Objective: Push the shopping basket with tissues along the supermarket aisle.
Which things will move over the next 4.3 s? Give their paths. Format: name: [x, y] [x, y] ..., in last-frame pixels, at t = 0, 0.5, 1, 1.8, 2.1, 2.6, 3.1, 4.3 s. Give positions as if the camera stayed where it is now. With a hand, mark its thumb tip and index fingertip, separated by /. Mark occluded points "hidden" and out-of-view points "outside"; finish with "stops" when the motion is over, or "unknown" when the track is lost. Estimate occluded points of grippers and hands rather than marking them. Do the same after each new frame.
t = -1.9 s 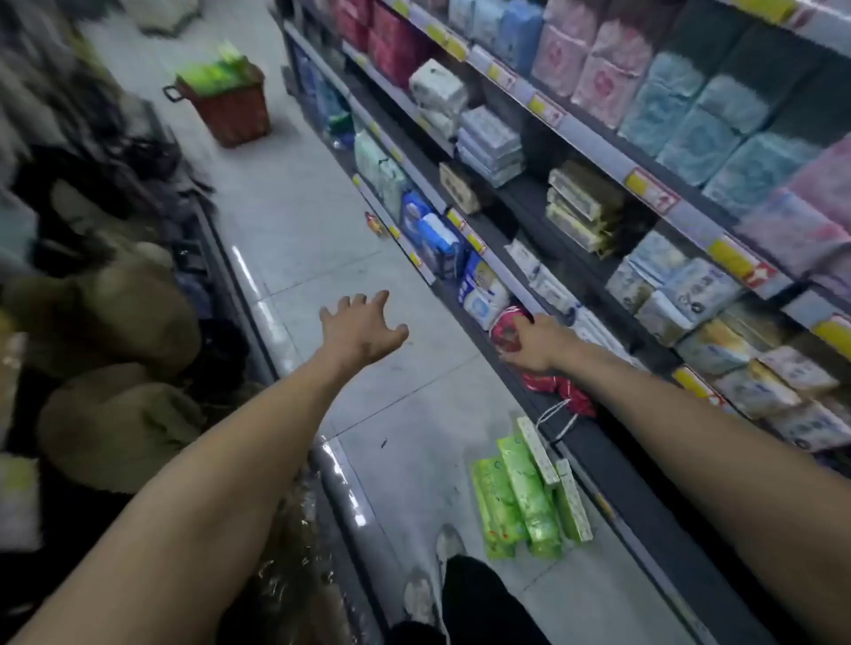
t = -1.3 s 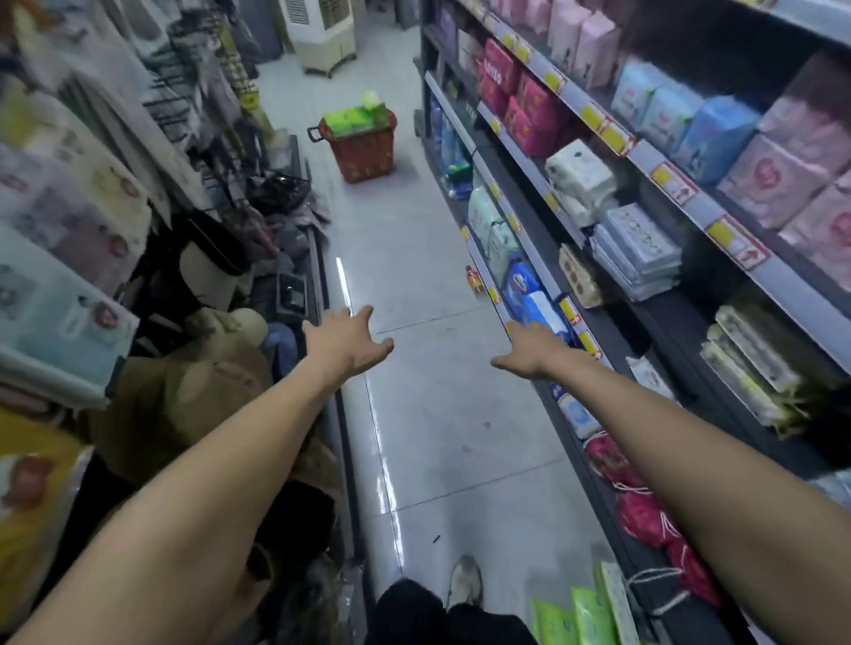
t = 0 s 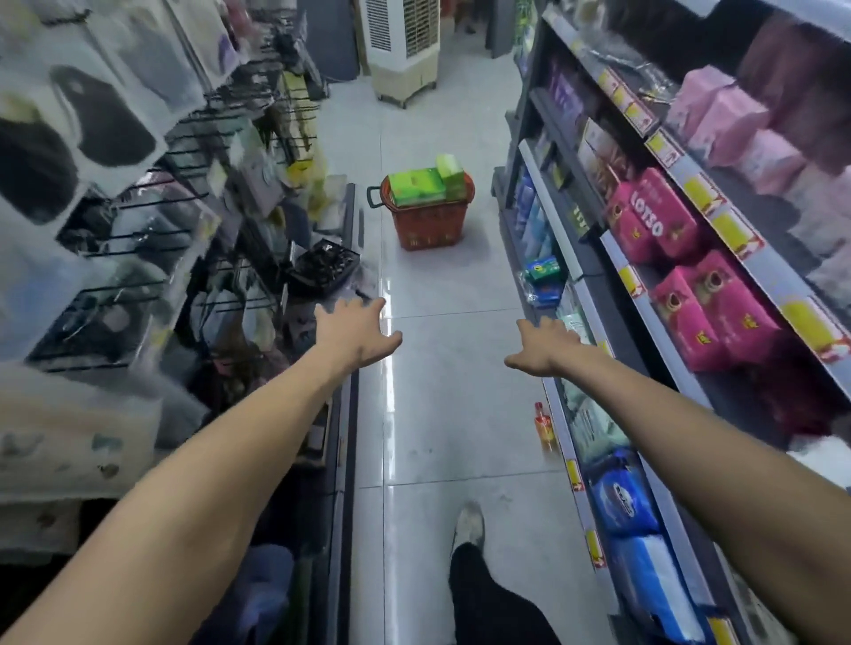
left hand: [399, 334]/[379, 306] [418, 215]/[401, 199] [416, 156]/[405, 148] [425, 103]/[414, 102] [416, 106]/[405, 105] [399, 139]/[388, 145] [396, 170]/[382, 177] [367, 173]/[370, 173]
right hand: [510, 359]/[525, 329] [506, 238]/[516, 223] [482, 159]/[493, 151] [479, 110]/[482, 103] [463, 105]/[466, 96] [446, 120]/[453, 117] [458, 155]/[469, 163] [452, 142]/[449, 150]

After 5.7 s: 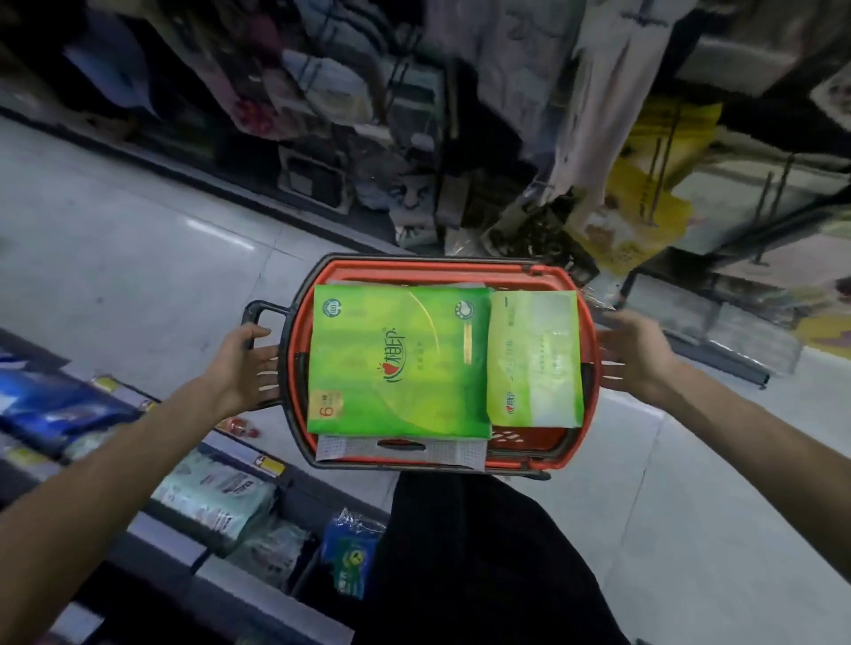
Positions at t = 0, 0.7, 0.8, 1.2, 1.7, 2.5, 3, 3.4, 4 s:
red shopping basket: [439, 364] [238, 310] [217, 304] [140, 275] [24, 257] outside outside outside outside
large bright green tissue pack: [399, 360] [169, 327] [146, 321] [67, 293] outside outside outside outside outside
left hand: [273, 334]/[294, 356] outside/[57, 401] outside/[35, 403] outside outside outside outside outside outside
right hand: [601, 315]/[581, 337] [263, 157]/[283, 164] [228, 143]/[239, 154] [91, 107]/[117, 104] outside outside outside outside outside

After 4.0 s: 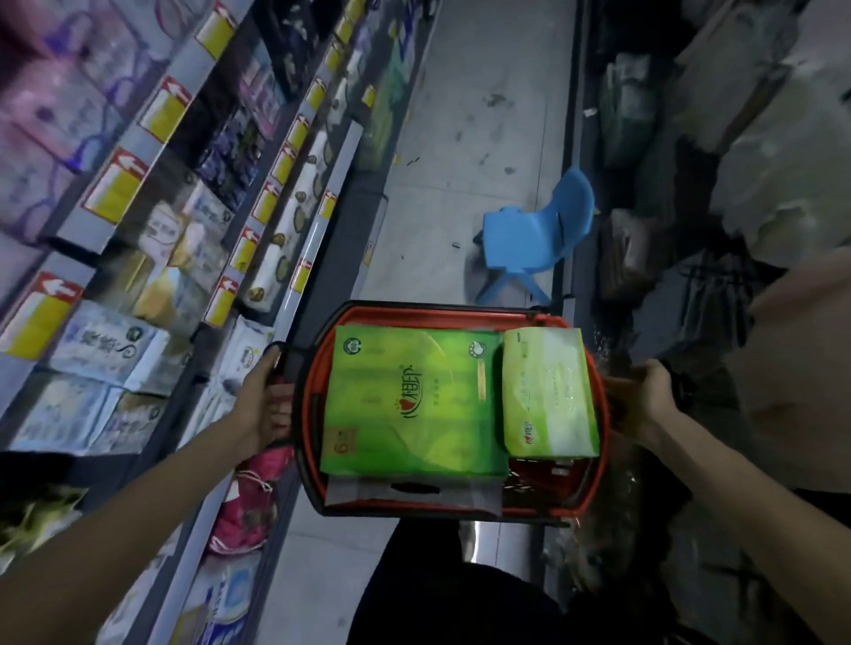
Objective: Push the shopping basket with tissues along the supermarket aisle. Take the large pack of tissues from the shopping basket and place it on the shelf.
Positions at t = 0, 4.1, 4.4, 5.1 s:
red shopping basket: [449, 412] [458, 123] stops
large bright green tissue pack: [414, 402] [443, 106] stops
right hand: [634, 361]/[594, 382] [488, 49]/[489, 55] [475, 47]/[475, 46] [434, 112]/[434, 110]

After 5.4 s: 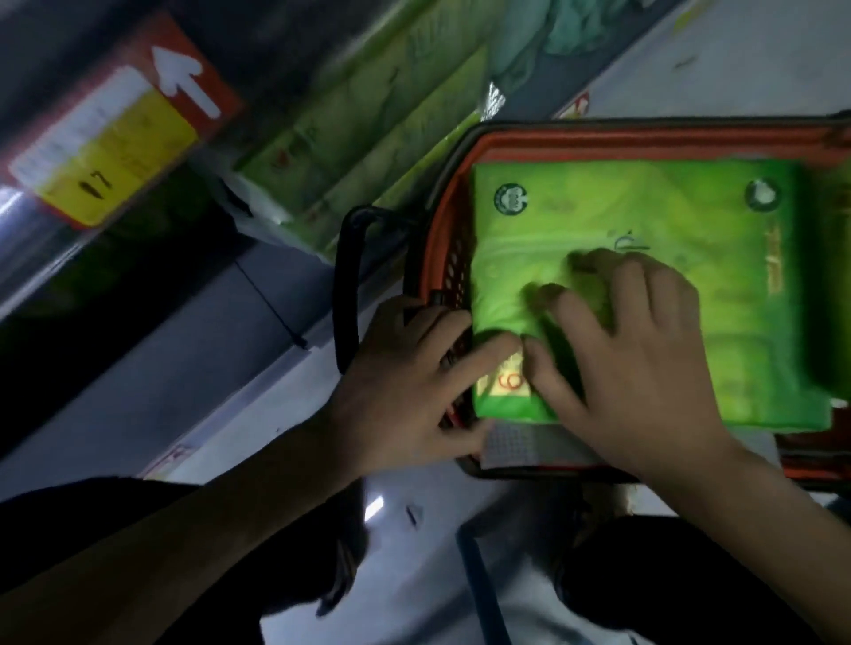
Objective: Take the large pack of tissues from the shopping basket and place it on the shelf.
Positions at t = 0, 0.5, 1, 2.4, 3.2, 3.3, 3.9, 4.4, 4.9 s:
large bright green tissue pack: [645, 293] [645, 293] [645, 293] [661, 297] [684, 253] [705, 203] [634, 291] [590, 331] [495, 353]
left hand: [482, 400]/[496, 330] [469, 399]/[504, 329] [464, 438]/[487, 361] [542, 391]/[565, 327] [427, 268]/[443, 187] [395, 262]/[416, 199] [281, 385]/[433, 313] [23, 488]/[160, 364] [185, 620]/[4, 465]
right hand: [546, 327]/[569, 288] [540, 381]/[562, 323] [570, 484]/[544, 390] [601, 484]/[635, 400] [671, 438]/outside [707, 421]/outside [754, 534]/[668, 525] outside outside/[685, 438]

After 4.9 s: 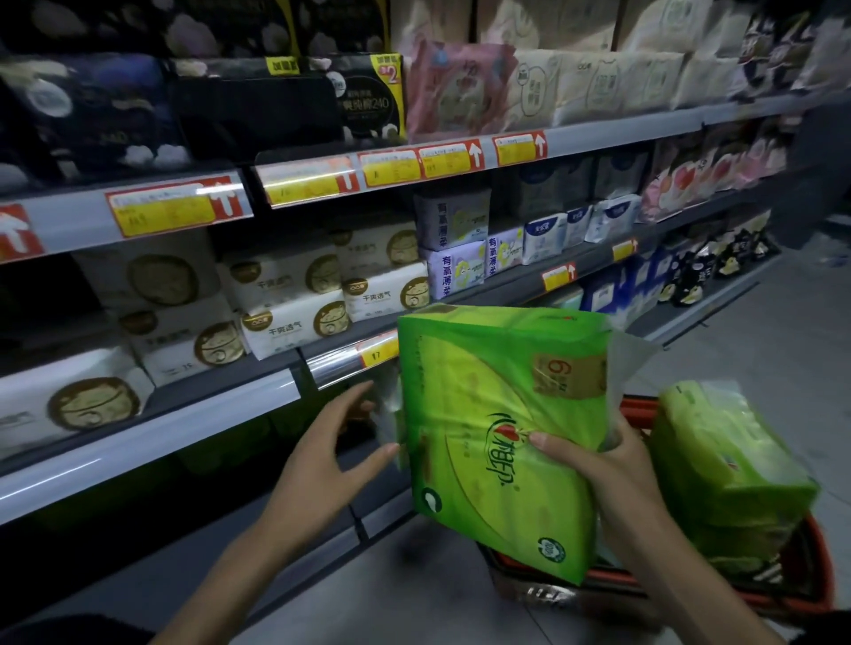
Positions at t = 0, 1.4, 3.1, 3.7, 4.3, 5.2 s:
large bright green tissue pack: [505, 432] [146, 571] outside outside [60, 622] [69, 618]
left hand: [400, 448]/[375, 384] outside outside outside outside outside
right hand: [531, 456]/[557, 402] [270, 520]/[333, 366] outside outside/[119, 621] [155, 617]/[163, 551] outside/[161, 644]

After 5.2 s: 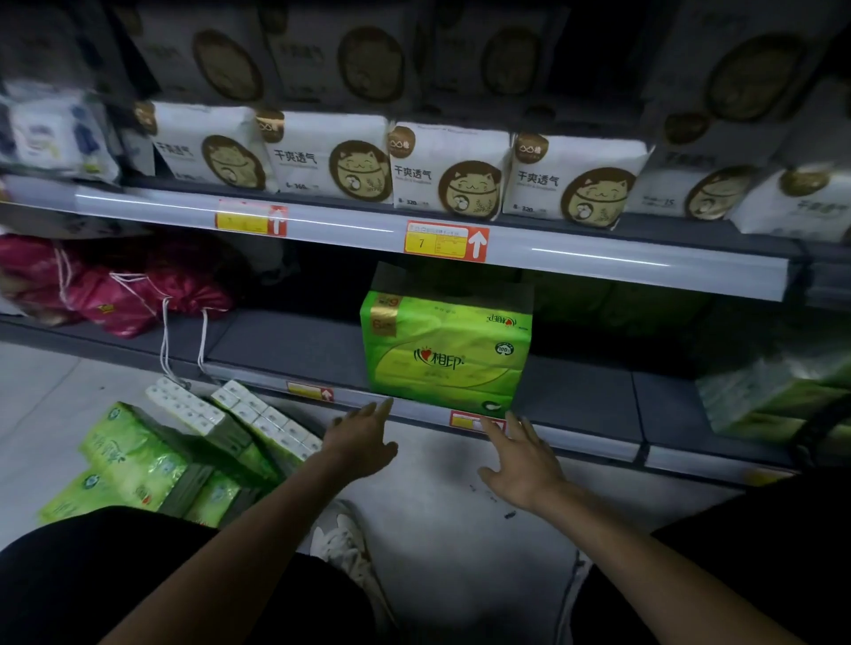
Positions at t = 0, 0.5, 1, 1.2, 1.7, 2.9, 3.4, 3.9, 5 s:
large bright green tissue pack: [445, 352] [445, 339] [447, 302] [447, 298] [441, 303] [441, 303] [441, 303] [441, 303] hidden
left hand: [399, 444]/[389, 392] [406, 413]/[396, 358] [402, 372]/[403, 324] [407, 363]/[402, 325] [427, 361]/[417, 335] [429, 446]/[420, 415] [617, 429]/[628, 389] outside outside
right hand: [480, 467]/[485, 413] [468, 438]/[479, 392] [457, 375]/[477, 350] [459, 374]/[478, 344] [451, 379]/[469, 351] [495, 458]/[492, 409] [707, 454]/[717, 389] outside outside

